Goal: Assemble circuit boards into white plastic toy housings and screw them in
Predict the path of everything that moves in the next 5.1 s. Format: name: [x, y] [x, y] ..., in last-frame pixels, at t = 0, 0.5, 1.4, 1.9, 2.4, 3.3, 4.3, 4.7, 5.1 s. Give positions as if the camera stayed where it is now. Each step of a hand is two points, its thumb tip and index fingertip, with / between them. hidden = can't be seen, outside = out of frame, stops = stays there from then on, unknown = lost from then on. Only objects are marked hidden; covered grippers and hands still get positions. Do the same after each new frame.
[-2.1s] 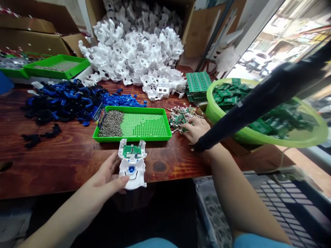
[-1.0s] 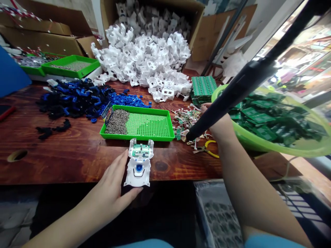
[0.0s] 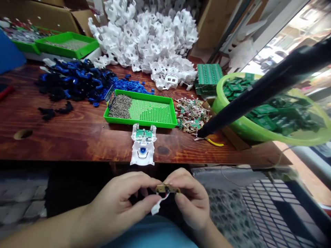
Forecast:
small green circuit board with wire: [167, 189] [151, 188] [122, 200] [122, 200] [135, 179] [139, 175] [139, 180] [141, 179] [136, 178]
black plastic bracket: [65, 109] [65, 109] [65, 109] [65, 109] [87, 133] [132, 183] [134, 184] [138, 183] [133, 181]
left hand: [156, 199]/[165, 192] [130, 197]/[145, 187] [119, 184]/[134, 180] [110, 177]/[122, 176] unknown
right hand: [176, 196]/[171, 186] [161, 200]/[164, 173] [133, 204]/[127, 199] [128, 198]/[127, 187] [142, 183]/[139, 172] [151, 178]/[142, 170] [151, 182]/[142, 175] [151, 181]/[144, 175] [149, 184]/[136, 178]

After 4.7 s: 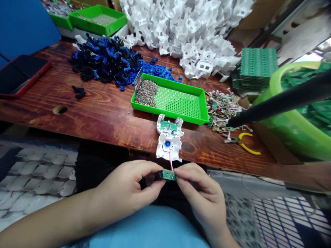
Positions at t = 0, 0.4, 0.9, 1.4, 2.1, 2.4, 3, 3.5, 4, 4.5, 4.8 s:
small green circuit board with wire: [169, 175] [163, 173] [160, 174] [158, 176] [166, 193] [166, 194] [162, 179] [162, 179] [162, 175] [161, 174] [164, 181]
black plastic bracket: [158, 175] [154, 172] [153, 171] [153, 174] [162, 187] [162, 189] [155, 179] [156, 179] [163, 182] stops
left hand: [162, 181]/[167, 183] [160, 179]/[162, 187] [158, 179]/[155, 190] [158, 179]/[151, 194] [148, 197]/[164, 180] [150, 197]/[167, 180] [161, 184]/[165, 194] [161, 185]/[166, 191] [160, 177]/[167, 185] [157, 178]/[170, 177] [154, 187]/[176, 175]
right hand: [179, 179]/[175, 174] [176, 182]/[168, 175] [172, 186]/[163, 172] [171, 186]/[158, 178] [177, 202]/[174, 192] [178, 199]/[171, 190] [170, 192]/[164, 177] [169, 189]/[164, 180] [168, 193]/[170, 170] [163, 192]/[173, 177] [171, 192]/[177, 185]

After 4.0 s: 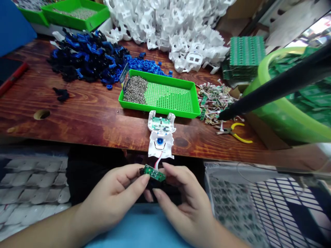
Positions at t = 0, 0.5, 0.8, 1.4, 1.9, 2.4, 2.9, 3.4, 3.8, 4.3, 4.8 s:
white plastic toy housing: [161, 134] [161, 134] [161, 134] [160, 135] [160, 137] [158, 150] [153, 154] [155, 156] [156, 155] [152, 154] [159, 144]
small green circuit board with wire: [154, 173] [153, 172] [155, 179] [167, 132] [162, 145] [157, 160] [150, 163] [151, 165] [151, 165] [147, 163] [156, 147]
black plastic bracket: [153, 181] [152, 180] [152, 182] [167, 137] [162, 152] [159, 165] [155, 170] [155, 173] [154, 173] [150, 169] [161, 154]
black electric screwdriver: [277, 87] [277, 87] [277, 87] [277, 87] [277, 87] [277, 87] [277, 87] [277, 87] [277, 87] [277, 87] [310, 83]
left hand: [151, 176]/[159, 183] [149, 177]/[162, 175] [146, 186]/[167, 172] [145, 152]/[143, 134] [161, 154]/[160, 141] [161, 165]/[158, 149] [159, 165]/[161, 151] [158, 167]/[163, 152] [157, 166]/[162, 152] [153, 164]/[156, 148] [166, 149]/[169, 144]
right hand: [161, 191]/[161, 167] [156, 190]/[164, 174] [164, 189]/[167, 183] [171, 145]/[173, 129] [168, 156]/[164, 141] [165, 172]/[161, 161] [157, 176]/[155, 164] [163, 184]/[158, 166] [163, 184]/[159, 169] [155, 177]/[152, 169] [270, 85]/[317, 62]

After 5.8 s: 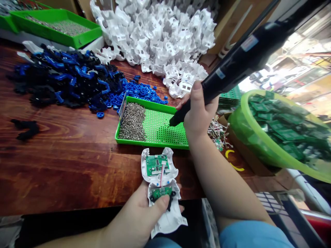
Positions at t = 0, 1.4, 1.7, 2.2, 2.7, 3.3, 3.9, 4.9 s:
white plastic toy housing: [162, 187] [144, 165] [135, 163] [121, 169] [146, 185] [155, 186] [152, 184] [149, 188]
small green circuit board with wire: [162, 192] [148, 172] [139, 168] [129, 176] [147, 192] [154, 192] [153, 189] [150, 194]
black plastic bracket: [169, 199] [158, 177] [149, 172] [139, 177] [155, 198] [161, 199] [159, 195] [157, 201]
black electric screwdriver: [235, 65] hidden hidden [255, 77] [225, 63] [222, 66] hidden hidden
left hand: [175, 191]/[172, 181] [157, 166]/[156, 148] [146, 164]/[146, 149] [140, 168]/[135, 154] [157, 188]/[156, 180] [162, 187]/[163, 177] [163, 186]/[165, 178] [158, 189]/[155, 173]

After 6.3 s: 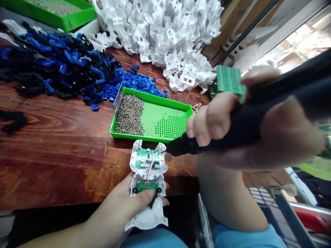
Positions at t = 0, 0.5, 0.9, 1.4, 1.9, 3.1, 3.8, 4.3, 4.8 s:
black electric screwdriver: hidden [239, 61] [228, 64] [228, 67] hidden [248, 139] [219, 61] [239, 77] hidden
left hand: [158, 186]/[158, 175] [160, 189]/[159, 170] [160, 189]/[159, 171] [160, 188]/[159, 169] [159, 188]/[158, 162] [156, 193]/[156, 175] [154, 196]/[156, 171] [157, 196]/[157, 172] [158, 197]/[157, 166]

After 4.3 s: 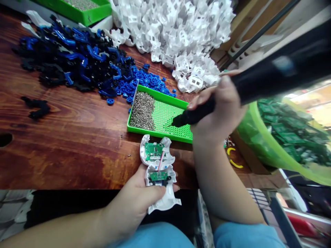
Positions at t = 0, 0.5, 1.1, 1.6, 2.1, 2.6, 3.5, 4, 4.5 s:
white plastic toy housing: [159, 172] [159, 172] [158, 173] [158, 173] [158, 173] [159, 174] [162, 178] [162, 181] [161, 178]
small green circuit board with wire: [158, 176] [158, 177] [158, 179] [157, 178] [158, 177] [158, 178] [161, 183] [161, 186] [160, 182]
black plastic bracket: [160, 182] [160, 184] [160, 185] [159, 184] [159, 183] [159, 184] [162, 189] [162, 192] [160, 188]
black electric screwdriver: [261, 83] hidden hidden [292, 142] [246, 70] [247, 72] [234, 119] [241, 104] [246, 91]
left hand: [172, 186]/[169, 166] [172, 187]/[168, 160] [171, 187]/[167, 162] [170, 189]/[170, 169] [169, 179]/[168, 166] [171, 183]/[170, 167] [174, 186]/[171, 165] [174, 188]/[169, 166] [173, 189]/[172, 168]

